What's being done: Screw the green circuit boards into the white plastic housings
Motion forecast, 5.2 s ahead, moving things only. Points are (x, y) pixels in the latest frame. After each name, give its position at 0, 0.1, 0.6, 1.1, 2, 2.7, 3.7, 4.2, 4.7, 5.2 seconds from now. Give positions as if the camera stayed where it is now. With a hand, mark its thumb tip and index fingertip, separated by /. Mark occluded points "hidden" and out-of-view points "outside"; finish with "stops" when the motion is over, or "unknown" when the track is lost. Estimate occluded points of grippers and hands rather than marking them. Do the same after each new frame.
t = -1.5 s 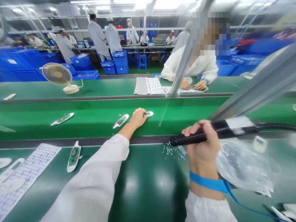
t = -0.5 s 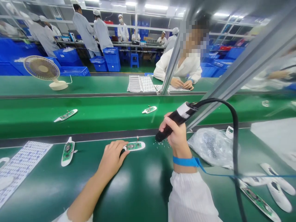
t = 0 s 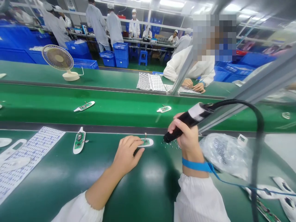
black electric screwdriver: (187, 121) (187, 122) (182, 123) (170, 126) (170, 123) (168, 121) (205, 122) (193, 125) (182, 125) (184, 124)
white housing with green circuit board: (142, 143) (143, 143) (142, 144) (139, 144) (139, 143) (140, 143) (165, 110) stops
white housing with green circuit board: (85, 107) (85, 107) (85, 107) (85, 107) (85, 107) (85, 107) (132, 108) (147, 145) (140, 145) (142, 145)
left hand: (142, 147)/(144, 144) (143, 148)/(145, 146) (145, 150)/(147, 146) (147, 151)/(146, 151) (146, 145)/(144, 142) (145, 144)/(145, 141) (133, 108)/(128, 105) (142, 147)/(143, 140) (148, 148)/(150, 145) (148, 147)/(150, 146)
right hand: (174, 119)/(175, 118) (173, 120)/(175, 119) (170, 122)/(169, 121) (156, 128)/(157, 125) (155, 121)/(158, 120) (150, 121)/(155, 124) (197, 114)/(195, 116) (187, 118)/(185, 119) (176, 121)/(172, 121) (176, 122)/(173, 121)

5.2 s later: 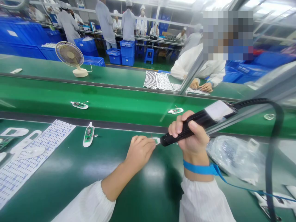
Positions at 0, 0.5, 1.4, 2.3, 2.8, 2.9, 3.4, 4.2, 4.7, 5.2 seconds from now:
black electric screwdriver: (198, 123) (190, 125) (184, 122) (179, 121) (223, 123) (218, 123) (220, 124) (207, 125) (197, 126) (193, 123)
white housing with green circuit board: (152, 142) (148, 142) (150, 142) (153, 141) (162, 124) (161, 109) (174, 105) stops
white housing with green circuit board: (80, 105) (80, 105) (80, 105) (80, 105) (80, 105) (80, 105) (80, 105) (165, 147) (160, 143) (156, 143)
left hand: (154, 144)/(156, 145) (157, 146)/(154, 147) (152, 145)/(152, 141) (152, 144)/(152, 141) (151, 127)/(151, 125) (151, 113)/(150, 112) (133, 106)/(131, 101) (155, 147)/(155, 140) (156, 145)/(157, 147) (154, 146)/(155, 141)
right hand: (189, 121)/(185, 121) (180, 125)/(176, 123) (165, 121)/(168, 122) (160, 122)/(165, 124) (213, 114)/(209, 115) (212, 114)/(209, 116) (212, 116)/(209, 116) (203, 119)/(198, 118) (197, 122)/(189, 121) (176, 124)/(176, 121)

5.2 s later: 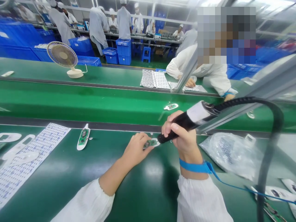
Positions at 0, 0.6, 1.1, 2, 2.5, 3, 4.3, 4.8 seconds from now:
black electric screwdriver: (187, 122) (177, 123) (175, 122) (201, 122) (209, 121) (210, 122) (205, 121) (192, 121)
white housing with green circuit board: (150, 144) (149, 144) (150, 145) (145, 103) (173, 107) stops
white housing with green circuit board: (83, 137) (83, 137) (83, 137) (83, 137) (83, 137) (83, 137) (91, 135) (147, 141)
left hand: (152, 146)/(152, 141) (153, 145)/(151, 144) (152, 145)/(151, 144) (143, 104)/(140, 102) (167, 141)/(169, 138) (165, 139)/(164, 141) (90, 136)/(95, 129) (147, 143)/(147, 138)
right hand: (170, 124)/(171, 121) (160, 125)/(163, 123) (157, 126)/(161, 126) (187, 116)/(188, 116) (197, 117)/(197, 117) (196, 118)/(196, 118) (193, 118)/(192, 117) (174, 119)/(176, 118)

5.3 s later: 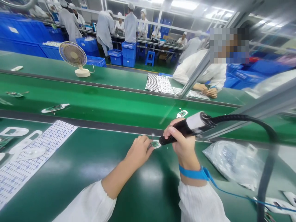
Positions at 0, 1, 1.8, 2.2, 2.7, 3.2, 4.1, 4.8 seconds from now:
black electric screwdriver: (186, 129) (180, 127) (204, 127) (204, 128) (196, 128) (199, 128) (204, 129) (208, 129)
white housing with green circuit board: (153, 145) (154, 145) (165, 145) (164, 145) (149, 107) (156, 107) (204, 114) (204, 114)
left hand: (152, 147)/(152, 144) (152, 146)/(152, 145) (150, 146)/(149, 136) (145, 148)/(145, 138) (144, 107)/(141, 101) (143, 109)/(142, 107) (160, 138)/(164, 138) (166, 146)/(166, 147)
right hand: (169, 127)/(172, 125) (162, 127)/(167, 128) (195, 120)/(193, 119) (192, 121)/(191, 121) (186, 123)/(185, 124) (190, 121)/(187, 123) (194, 122)/(191, 123) (198, 124)/(195, 123)

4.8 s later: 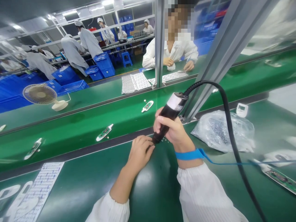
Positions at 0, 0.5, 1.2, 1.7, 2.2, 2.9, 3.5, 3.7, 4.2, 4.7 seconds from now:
black electric screwdriver: (169, 118) (170, 117) (180, 115) (151, 124) (142, 128) (139, 128) (140, 127) (166, 115) (177, 113) (177, 114)
white housing with green circuit board: (105, 133) (105, 133) (130, 151) (126, 156) (124, 157) (126, 157) (129, 156) (131, 152) (130, 107) (150, 103)
left hand: (152, 145)/(153, 146) (125, 127)/(125, 123) (129, 138)/(125, 137) (143, 151)/(140, 150) (143, 151)/(140, 152) (143, 151)/(140, 153) (143, 151)/(140, 152) (141, 150)/(139, 149) (133, 105)/(130, 107) (162, 144)/(164, 138)
right hand: (156, 117)/(157, 116) (157, 116)/(158, 116) (165, 113)/(166, 112) (133, 129)/(137, 125) (126, 135)/(131, 130) (125, 136)/(131, 136) (124, 137)/(129, 133) (150, 117)/(153, 113) (161, 113)/(164, 114) (163, 112)/(166, 113)

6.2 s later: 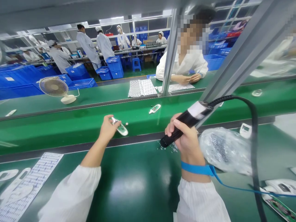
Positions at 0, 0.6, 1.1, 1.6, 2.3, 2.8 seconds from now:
black electric screwdriver: (186, 125) (161, 130) (150, 132) (150, 130) (178, 124) (178, 124)
white housing with green circuit board: (119, 127) (140, 154) (139, 154) (139, 154) (139, 146) (139, 113)
left hand: (121, 122)/(115, 117) (143, 154)/(141, 150) (143, 155)/(141, 155) (143, 155)/(142, 154) (139, 145)/(139, 144) (140, 114)/(138, 113)
right hand: (174, 120)/(174, 121) (145, 131)/(148, 128) (134, 135)/(139, 132) (134, 136)/(140, 136) (163, 120)/(167, 121) (164, 119)/(167, 121)

